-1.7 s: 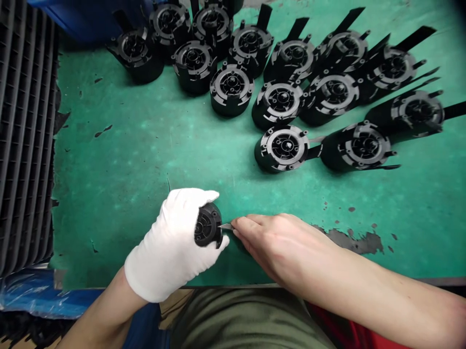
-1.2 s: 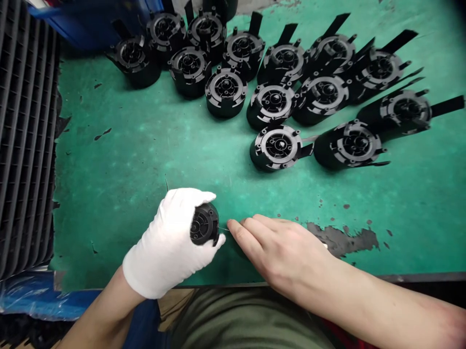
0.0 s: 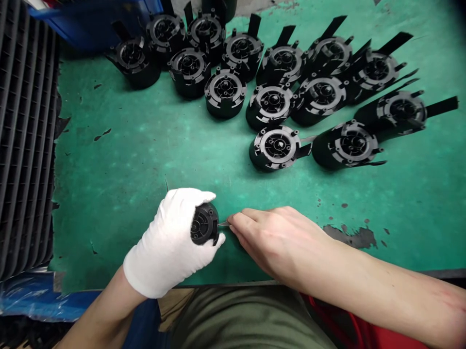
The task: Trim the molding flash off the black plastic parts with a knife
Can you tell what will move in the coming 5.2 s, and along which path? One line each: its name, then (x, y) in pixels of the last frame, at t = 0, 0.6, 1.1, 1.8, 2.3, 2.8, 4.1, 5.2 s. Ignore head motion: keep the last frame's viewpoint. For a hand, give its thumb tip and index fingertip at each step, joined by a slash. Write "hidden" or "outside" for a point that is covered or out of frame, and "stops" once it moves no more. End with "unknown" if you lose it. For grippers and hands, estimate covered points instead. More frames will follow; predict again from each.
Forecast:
metal trimming knife: (224, 224) (222, 225) (230, 208) (235, 227) (221, 220) (221, 219) (222, 236) (219, 220)
round black plastic part: (205, 224) (205, 224) (199, 222) (206, 236) stops
left hand: (213, 225)/(211, 196) (212, 225)/(209, 196) (217, 236)/(201, 213) (212, 237)/(198, 213) (207, 238)/(200, 212) stops
right hand: (242, 231)/(247, 239) (260, 238)/(247, 243) (239, 219)/(230, 219) (246, 237)/(237, 225) (237, 230)/(235, 224) (240, 229)/(243, 234) (238, 247)/(235, 245) (240, 227)/(237, 232)

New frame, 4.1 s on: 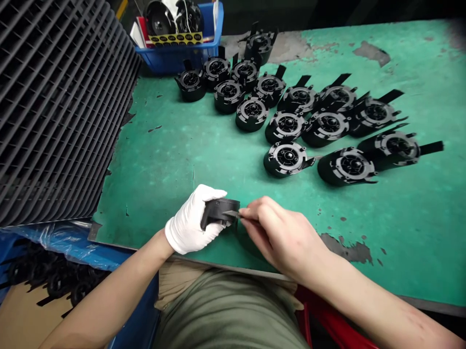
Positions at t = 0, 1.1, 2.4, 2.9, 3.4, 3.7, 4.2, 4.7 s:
metal trimming knife: (234, 213) (233, 203) (239, 233) (237, 216) (234, 224) (238, 220) stops
right hand: (246, 223)/(245, 221) (250, 210)/(246, 215) (252, 236)/(251, 239) (245, 223)/(250, 227) (239, 231)/(249, 240) (247, 226)/(252, 235) (256, 222)/(252, 233) (258, 224)/(252, 234)

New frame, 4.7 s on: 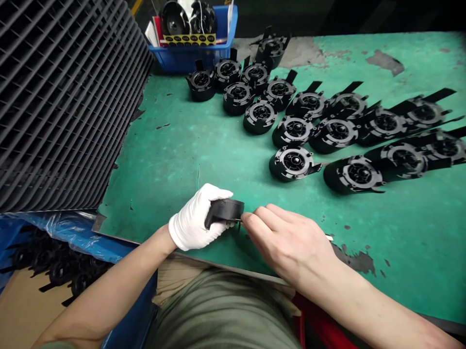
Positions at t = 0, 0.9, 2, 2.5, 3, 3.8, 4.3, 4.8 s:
metal trimming knife: (237, 220) hidden hidden hidden hidden (308, 229) (253, 127) hidden
round black plastic part: (225, 211) (232, 209) hidden hidden (194, 197) (220, 156) (170, 90) (176, 81)
round black plastic part: (292, 164) (292, 164) (292, 164) (292, 164) (292, 164) (311, 212) (200, 119) hidden
left hand: (225, 220)/(228, 194) (239, 224)/(240, 195) unknown

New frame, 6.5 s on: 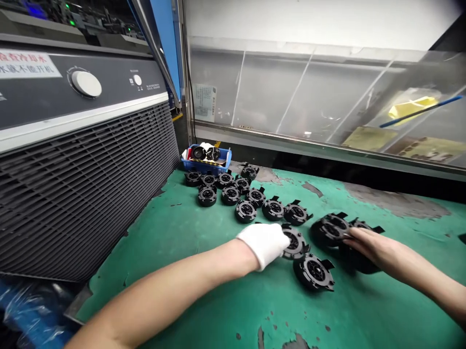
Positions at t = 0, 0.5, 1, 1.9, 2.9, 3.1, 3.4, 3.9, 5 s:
metal trimming knife: hidden hidden (272, 226) hidden hidden hidden hidden hidden (291, 292)
round black plastic part: (315, 272) (315, 272) (315, 272) (315, 272) (315, 272) (315, 272) (314, 271) (265, 290) (244, 281)
round black plastic part: hidden (188, 191) (184, 189) (175, 186) stops
round black plastic part: (292, 242) (295, 238) (225, 210) stops
round black plastic part: (337, 225) (337, 225) (337, 225) (337, 225) (272, 181) stops
round black plastic part: (365, 232) (365, 232) (365, 232) hidden (234, 243) (210, 226) (176, 201) stops
round black plastic part: (331, 230) (268, 212) (238, 202) (198, 189) stops
left hand: (277, 251)/(275, 248) (182, 189)/(182, 190) unknown
right hand: (344, 242)/(347, 241) (285, 219)/(289, 225) (231, 219)/(230, 222) (352, 236)/(359, 232) (282, 185)/(282, 184) (318, 226)/(319, 231) (330, 270)/(328, 263) (281, 274)/(286, 287) (296, 307)/(286, 285)

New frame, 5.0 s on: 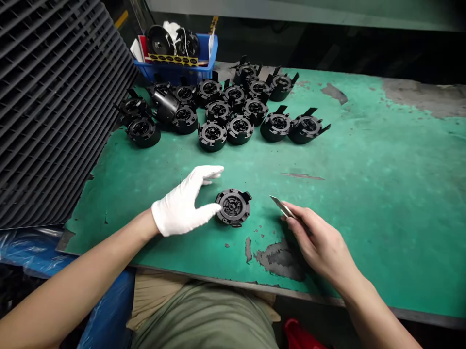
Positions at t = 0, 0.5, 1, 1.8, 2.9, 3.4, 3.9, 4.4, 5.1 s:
metal trimming knife: (284, 208) (270, 212) (238, 204) (232, 205) (231, 207) (229, 205) (245, 209) (236, 218) (254, 215)
round black plastic part: (232, 207) (217, 207) (218, 207) (217, 207) (218, 207) (218, 208) (216, 213) (217, 216) (217, 202)
left hand: (227, 217)/(226, 172) (217, 217)/(227, 177) (221, 238)/(226, 183) (222, 237)/(228, 185) (222, 238)/(229, 185) (222, 238)/(230, 186) (213, 240)/(227, 190) (215, 244)/(230, 195) (226, 234)/(219, 181)
right hand: (287, 220)/(279, 203) (276, 225)/(266, 206) (251, 209)/(245, 202) (249, 209)/(240, 202) (252, 213)/(242, 205) (255, 204)/(240, 200) (256, 220)/(249, 210) (249, 226)/(242, 216) (255, 227)/(249, 216)

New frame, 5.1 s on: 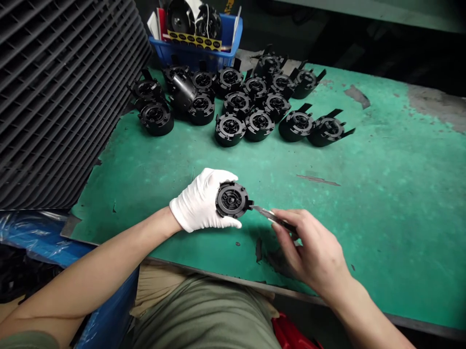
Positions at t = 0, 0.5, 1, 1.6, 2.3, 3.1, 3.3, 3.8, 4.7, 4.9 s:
metal trimming knife: (271, 216) (255, 211) (253, 210) (253, 215) (253, 215) (251, 214) (251, 214) (251, 212) (253, 221) (252, 222)
round black plastic part: (232, 200) (236, 211) (237, 211) (237, 211) (239, 214) (239, 213) (239, 214) (240, 214) (239, 218) (238, 218)
left hand: (240, 233)/(235, 179) (239, 242)/(240, 191) (240, 235)/(242, 194) (240, 233)/(243, 197) (244, 244)/(245, 191) (247, 246)/(245, 199) (249, 247)/(244, 200) (247, 249)/(246, 197) (236, 244)/(249, 197) (237, 245)/(249, 198)
right hand: (271, 229)/(266, 217) (272, 220)/(265, 210) (271, 220)/(263, 209) (273, 225)/(265, 214) (275, 228)/(266, 216) (279, 225)/(266, 214) (285, 222)/(264, 214) (282, 213)/(264, 212) (270, 231)/(265, 221) (269, 233)/(264, 222)

